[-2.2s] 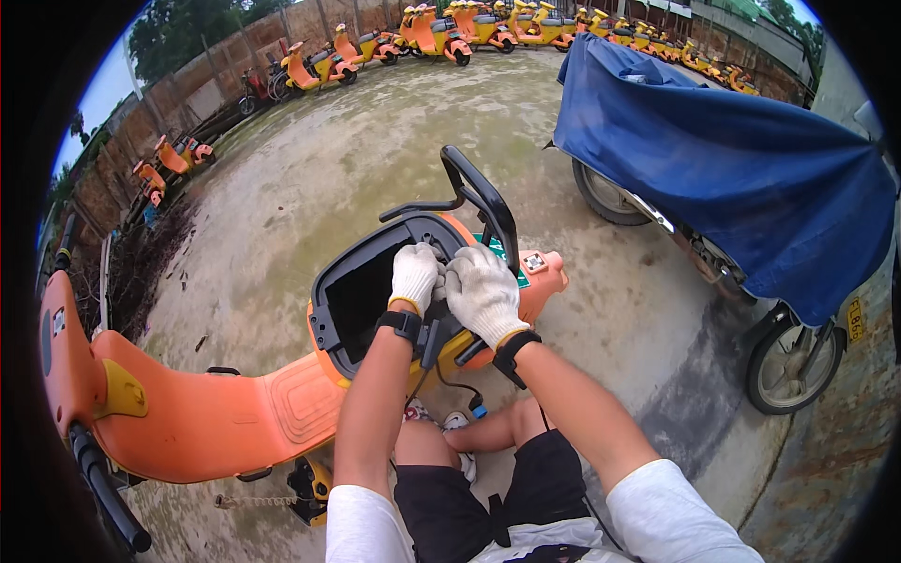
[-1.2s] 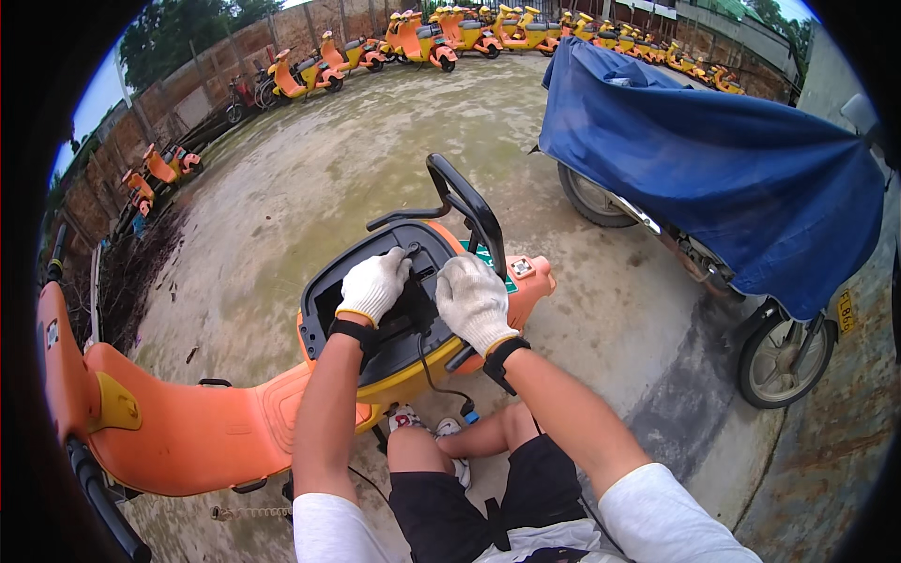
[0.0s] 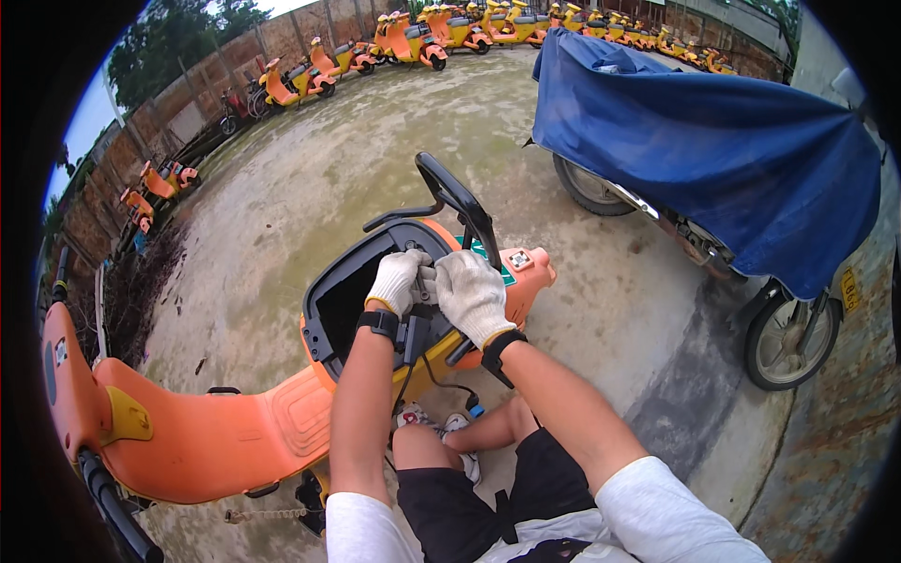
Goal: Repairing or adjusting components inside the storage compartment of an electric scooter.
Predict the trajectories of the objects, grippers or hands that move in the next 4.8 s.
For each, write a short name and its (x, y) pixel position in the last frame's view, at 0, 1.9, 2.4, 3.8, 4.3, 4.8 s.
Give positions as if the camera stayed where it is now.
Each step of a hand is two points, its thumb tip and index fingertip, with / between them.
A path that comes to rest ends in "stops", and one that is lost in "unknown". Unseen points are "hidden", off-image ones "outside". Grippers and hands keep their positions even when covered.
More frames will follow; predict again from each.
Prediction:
small metal wrench: (412, 248) (407, 249) (407, 249) (422, 269) (442, 257) (431, 263)
left hand: (419, 254)/(429, 261) (402, 258)/(408, 273) (403, 253)/(406, 271) (384, 338)/(380, 348) stops
right hand: (441, 271)/(444, 269) (441, 271)/(443, 269) (445, 270)/(447, 269) (431, 274)/(439, 267) (452, 249)/(456, 264) (439, 250)/(446, 272)

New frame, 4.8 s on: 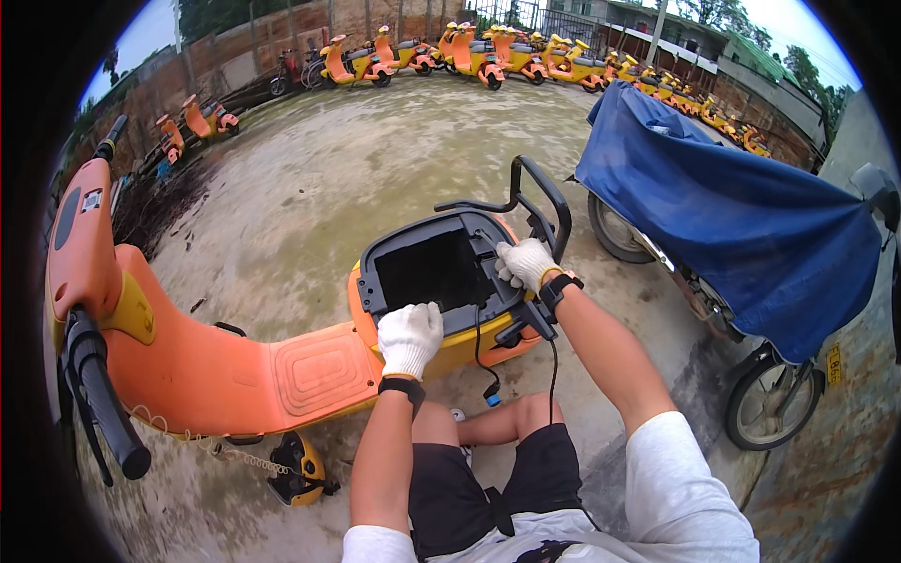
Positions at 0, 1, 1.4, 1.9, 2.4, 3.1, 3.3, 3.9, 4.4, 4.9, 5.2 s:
small metal wrench: (487, 255) (481, 238) (454, 245) (479, 240) (475, 242) (464, 241) (461, 239) (484, 235) stops
right hand: (498, 245)/(499, 266) (489, 254)/(491, 258) (465, 254)/(459, 277) (475, 254)/(472, 255) (464, 255)/(462, 257) (447, 238)/(431, 242) (450, 237)/(435, 239) (491, 247)/(496, 243) (494, 248)/(492, 241) (487, 253)/(487, 241) (476, 249)/(475, 243)

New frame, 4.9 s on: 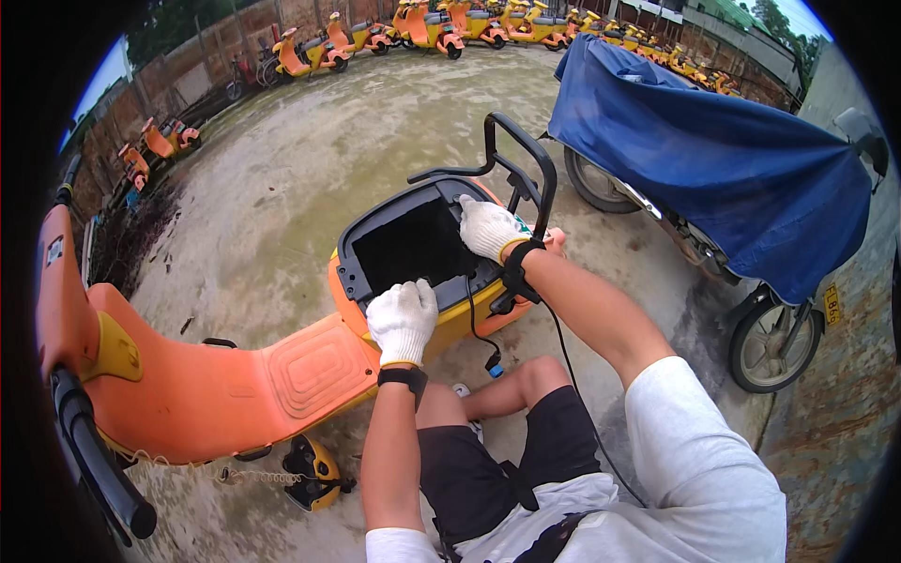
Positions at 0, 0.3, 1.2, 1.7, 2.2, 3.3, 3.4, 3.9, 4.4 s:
right hand: (468, 220)/(467, 208) (456, 218)/(454, 211) (454, 209)/(440, 215) (458, 204)/(441, 211) (484, 190)/(472, 198) (478, 212)/(479, 208) (478, 210)/(475, 201) (472, 221)/(472, 203) (460, 224)/(461, 211)

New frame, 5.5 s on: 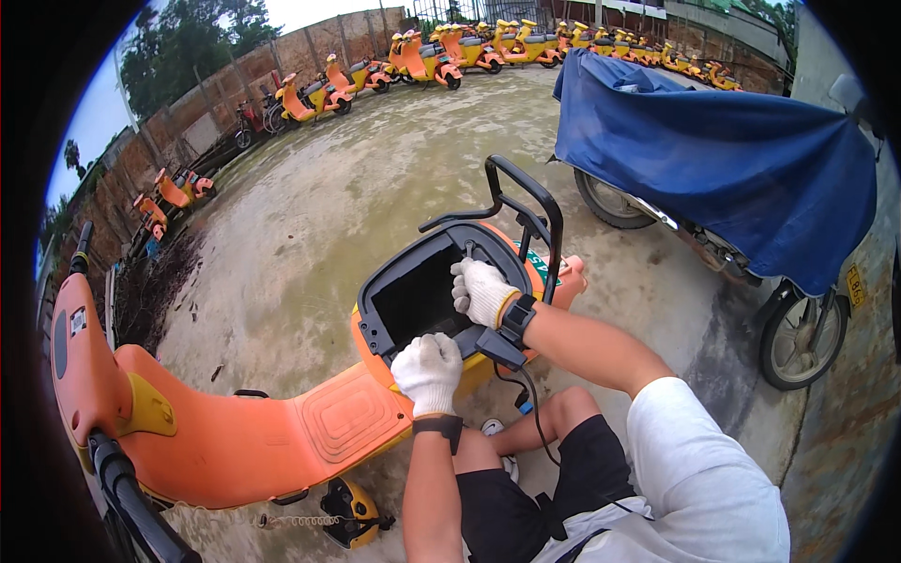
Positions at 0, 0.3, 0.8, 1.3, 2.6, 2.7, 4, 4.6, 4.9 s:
right hand: (463, 259)/(456, 267) (487, 253)/(483, 262) (486, 249)/(489, 240) (489, 253)/(488, 249) (476, 256)/(479, 250) (477, 258)/(479, 250) (479, 254)/(480, 260) (483, 243)/(489, 250) (485, 249)/(495, 244)

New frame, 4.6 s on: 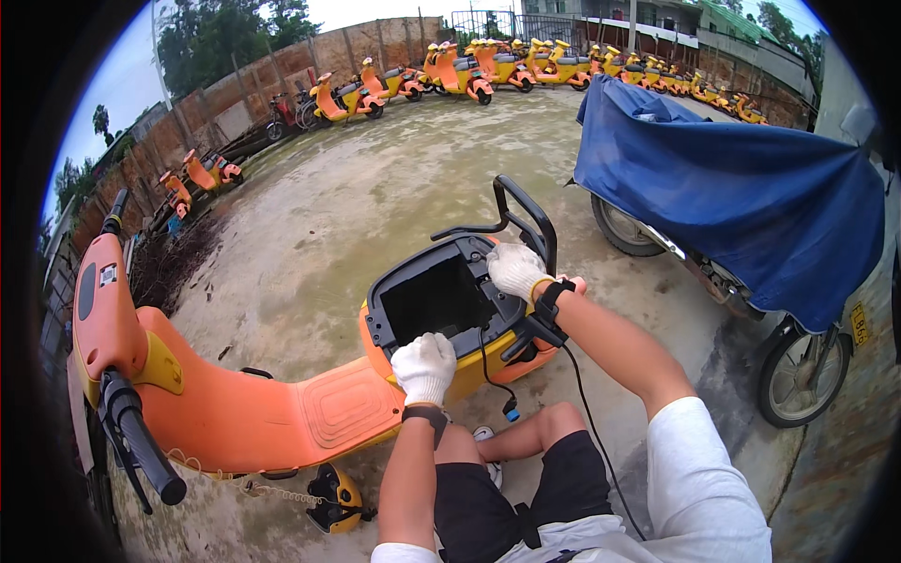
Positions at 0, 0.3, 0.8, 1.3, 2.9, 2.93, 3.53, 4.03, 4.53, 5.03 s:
small metal wrench: (481, 258) (482, 258) (478, 255) (486, 259) (494, 240) (495, 241) (479, 257) (479, 255) (479, 254) (496, 243)
right hand: (489, 256)/(495, 263) (490, 261)/(500, 258) (490, 267)/(485, 255) (493, 272)/(500, 261) (495, 253)/(489, 267) (495, 252)/(490, 266) (494, 270)/(488, 256) (500, 270)/(491, 253) (502, 272)/(495, 259) (493, 264)/(504, 257)

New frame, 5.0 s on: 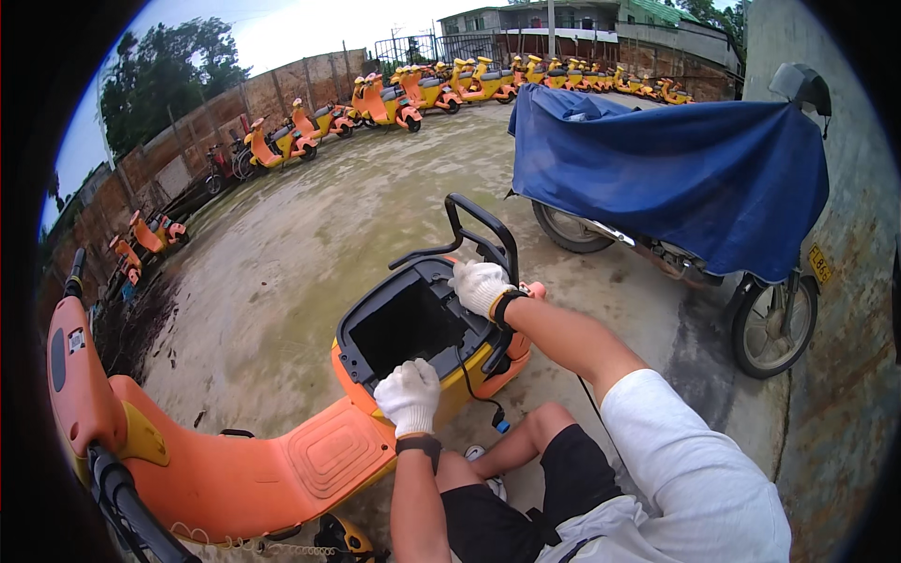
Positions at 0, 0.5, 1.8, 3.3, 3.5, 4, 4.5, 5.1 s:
small metal wrench: (452, 262) (451, 262) (454, 263) (467, 271) (467, 271) (465, 270) (494, 298) (469, 385)
left hand: (417, 362)/(414, 378) (418, 360)/(415, 377) (373, 385)/(347, 381) (381, 378)/(336, 360) (382, 376)/(342, 358) stops
right hand: (453, 283)/(462, 275) (465, 282)/(467, 265) (467, 285)/(466, 266) (474, 291)/(479, 282) (476, 291)/(479, 285) (471, 290)/(475, 282) (496, 310)/(495, 303) (471, 395)/(471, 392)

